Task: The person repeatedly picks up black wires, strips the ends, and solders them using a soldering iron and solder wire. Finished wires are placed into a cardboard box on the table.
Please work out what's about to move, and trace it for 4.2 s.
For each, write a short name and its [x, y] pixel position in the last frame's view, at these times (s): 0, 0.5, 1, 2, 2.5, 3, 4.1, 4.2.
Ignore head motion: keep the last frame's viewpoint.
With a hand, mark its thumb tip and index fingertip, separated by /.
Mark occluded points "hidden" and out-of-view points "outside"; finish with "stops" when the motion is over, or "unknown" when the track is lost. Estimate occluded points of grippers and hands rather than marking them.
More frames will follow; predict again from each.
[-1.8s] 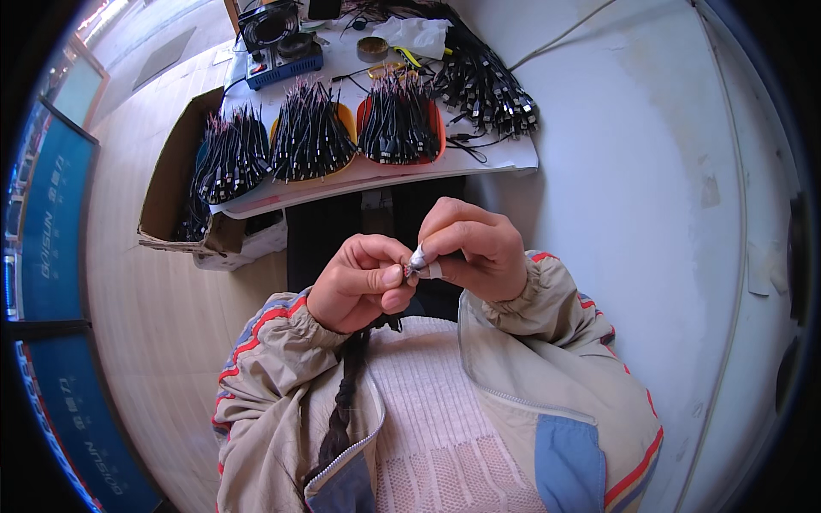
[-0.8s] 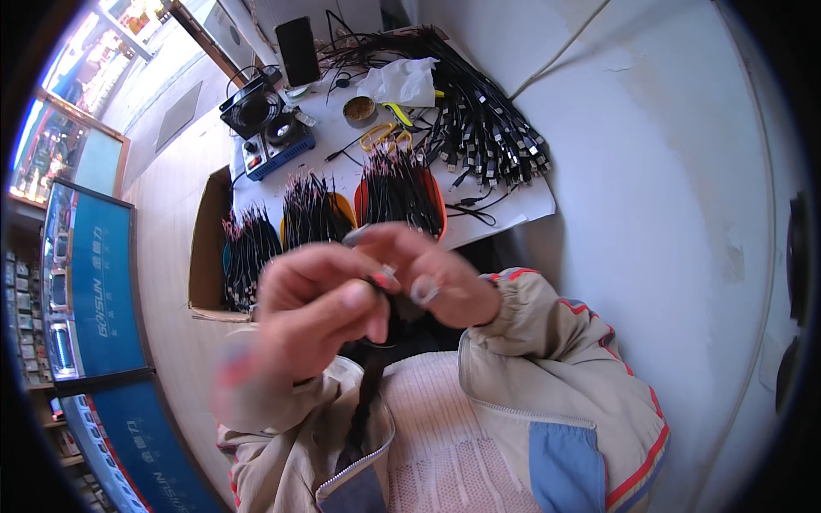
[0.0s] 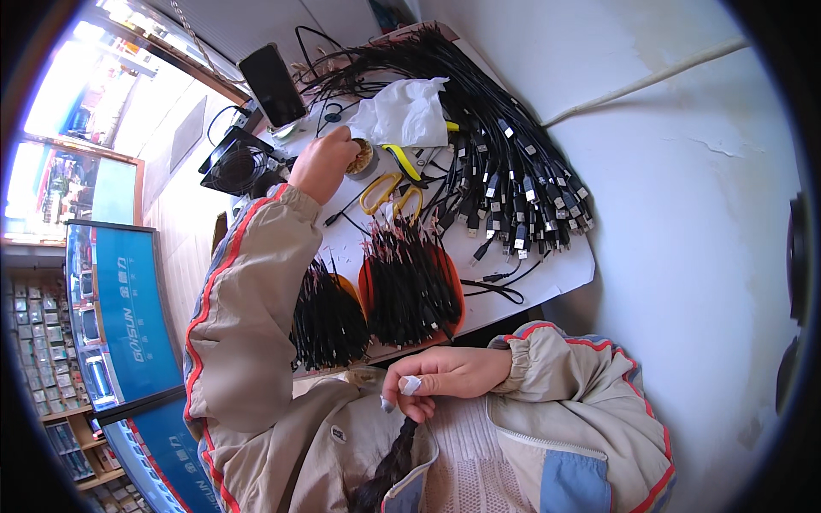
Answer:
bunch of black cables: [351, 155] [354, 153] [267, 175] [270, 180] [217, 293] [177, 469] hidden hidden
left hand: [346, 160]/[350, 157] [351, 155]/[352, 153] [266, 180]/[264, 173] [262, 190]/[265, 189] [201, 251]/[200, 242] [128, 457]/[124, 450] [217, 288]/[211, 285] [233, 300]/[227, 297]
right hand: [402, 384]/[394, 409] [401, 396]/[389, 401] [394, 410]/[387, 414] [386, 408]/[383, 411] [382, 412]/[379, 414] [382, 422]/[382, 426] [389, 389]/[387, 395] [388, 390]/[387, 396]

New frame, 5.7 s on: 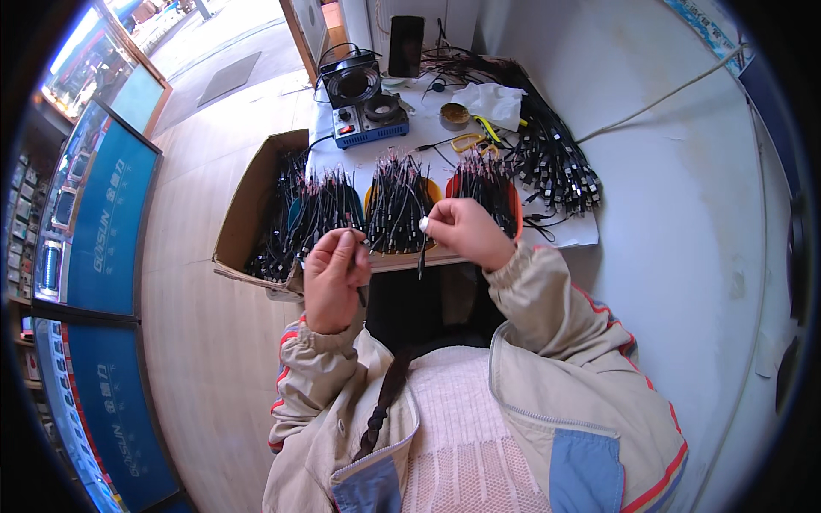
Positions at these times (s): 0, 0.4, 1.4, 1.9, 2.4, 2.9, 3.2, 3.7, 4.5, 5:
bunch of black cables: [358, 256] [440, 258] [473, 252] [468, 248] [477, 255] [467, 241] [469, 237] [485, 235] [498, 238] [502, 238]
left hand: [346, 236]/[360, 235] [432, 230]/[448, 229] [467, 256]/[468, 253] [460, 251]/[469, 257] [468, 256]/[480, 259] [462, 249]/[472, 244] [463, 244]/[473, 242] [475, 228]/[484, 215] [495, 244]/[502, 239] [496, 239]/[505, 244]
right hand: [422, 226]/[430, 231] [448, 272]/[460, 265] [481, 255]/[487, 253] [481, 254]/[480, 249] [496, 244]/[488, 242] [496, 212]/[495, 211] [509, 186]/[513, 185] [494, 239]/[497, 232] [512, 238]/[509, 232] [519, 231]/[510, 228]

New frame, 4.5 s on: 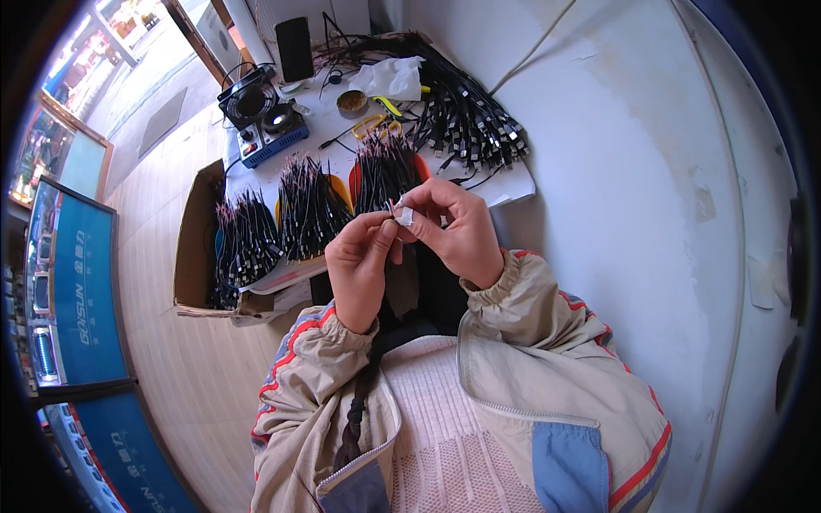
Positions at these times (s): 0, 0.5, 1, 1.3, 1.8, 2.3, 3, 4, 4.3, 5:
bunch of black cables: [393, 218] [401, 217] [407, 212] [411, 219] [398, 211] [422, 225] [378, 218] [425, 224] [426, 225] [420, 230]
left hand: [391, 225]/[400, 218] [394, 219]/[407, 222] [401, 217]/[413, 216] [403, 223]/[414, 220] [397, 219]/[410, 223] [418, 212]/[433, 209] [363, 220]/[379, 219] [419, 230]/[432, 229] [421, 233]/[431, 231] [417, 239]/[428, 231]
right hand: [403, 215]/[402, 208] [415, 204]/[407, 203] [423, 198]/[412, 199] [420, 204]/[410, 203] [463, 117]/[466, 115] [462, 211]/[472, 208] [428, 206]/[420, 198] [452, 209]/[440, 207] [445, 217]/[437, 208] [442, 222]/[433, 214]

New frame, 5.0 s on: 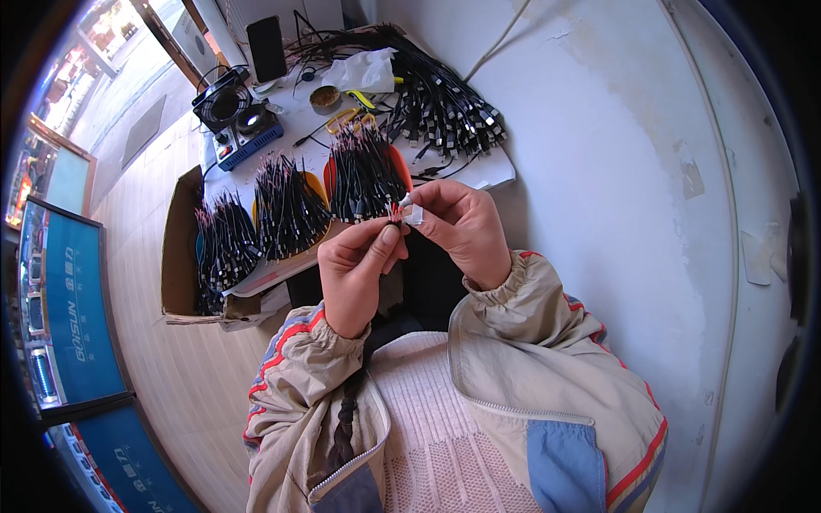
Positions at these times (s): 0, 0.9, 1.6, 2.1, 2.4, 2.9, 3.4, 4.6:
bunch of black cables: [394, 221] [401, 243] [404, 243] [407, 248] [405, 249] [396, 245] [372, 266] [382, 274]
left hand: [391, 231]/[402, 222] [395, 249]/[410, 247] [399, 250]/[411, 249] [403, 253]/[413, 251] [400, 252]/[412, 249] [391, 250]/[402, 254] [363, 271]/[378, 275] [378, 284]/[381, 281]
right hand: [415, 211]/[406, 204] [422, 228]/[403, 226] [426, 218]/[412, 205] [416, 230]/[407, 225] [408, 231]/[396, 214] [402, 228]/[412, 238] [407, 242]/[400, 228] [400, 273]/[395, 259]

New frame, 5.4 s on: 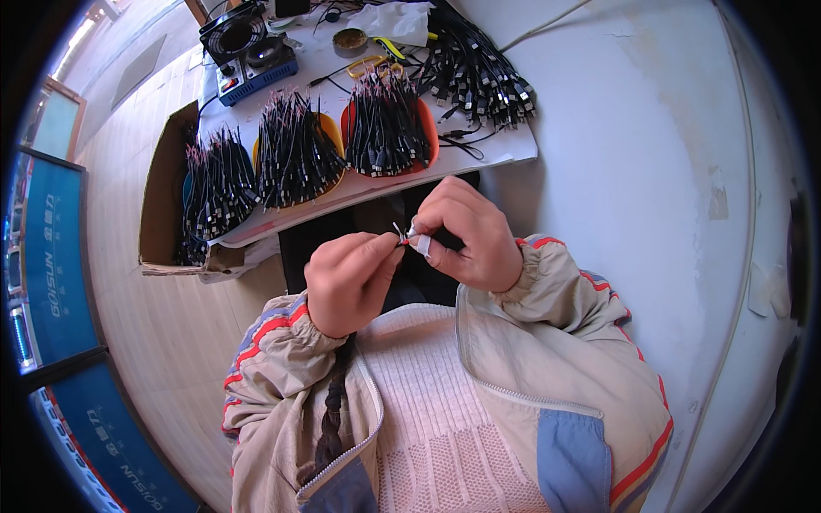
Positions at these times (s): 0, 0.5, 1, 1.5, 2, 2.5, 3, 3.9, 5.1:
bunch of black cables: [402, 240] [399, 268] [380, 258] [394, 262] [397, 263] [408, 263] [403, 282] [414, 230] [367, 182]
left hand: [395, 253]/[397, 240] [393, 273]/[400, 270] [367, 261]/[375, 255] [387, 262]/[395, 259] [389, 263]/[394, 259] [394, 259]/[400, 256] [397, 277]/[411, 272] [396, 241]/[401, 229] [341, 35]/[347, 33]
right hand: [419, 242]/[421, 229] [418, 269]/[410, 253] [441, 230]/[433, 208] [415, 261]/[414, 242] [420, 262]/[418, 245] [421, 260]/[411, 262] [422, 276]/[424, 263] [435, 244]/[443, 215] [407, 203]/[368, 225]

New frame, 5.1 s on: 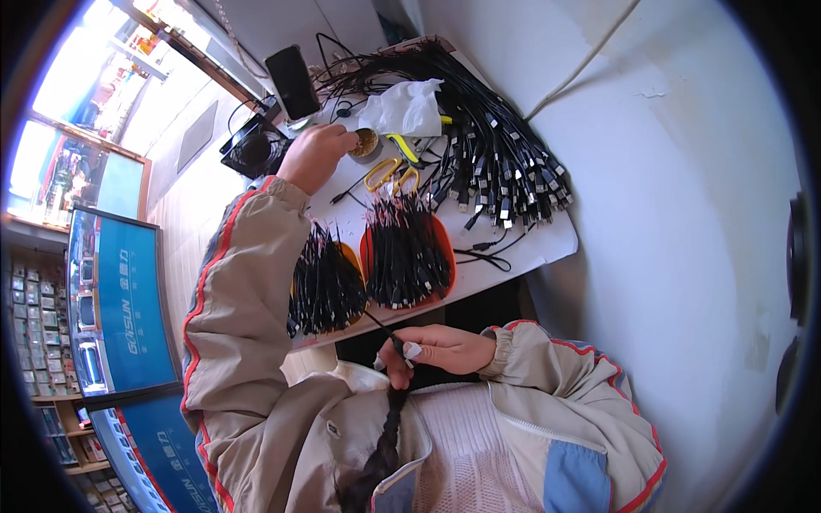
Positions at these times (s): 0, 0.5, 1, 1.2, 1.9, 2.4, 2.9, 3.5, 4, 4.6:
bunch of black cables: [380, 324] [370, 294] [369, 294] [357, 299] [352, 292] [352, 286] [271, 253] [277, 257] [282, 261] [234, 296]
left hand: [344, 150]/[350, 145] [356, 147]/[359, 143] [351, 136]/[352, 131] [327, 138]/[327, 131] [353, 145]/[354, 145] [355, 141]/[355, 138] [282, 165]/[283, 157] [273, 177]/[279, 172] [274, 174]/[279, 171] [210, 227]/[198, 216]
right hand: [408, 354]/[381, 365] [396, 329]/[381, 350] [397, 335]/[376, 346] [390, 348]/[368, 355] [377, 337]/[356, 346] [379, 335]/[358, 342] [351, 376]/[333, 376] [351, 377]/[338, 375] [353, 376]/[342, 375] [383, 386]/[373, 388]

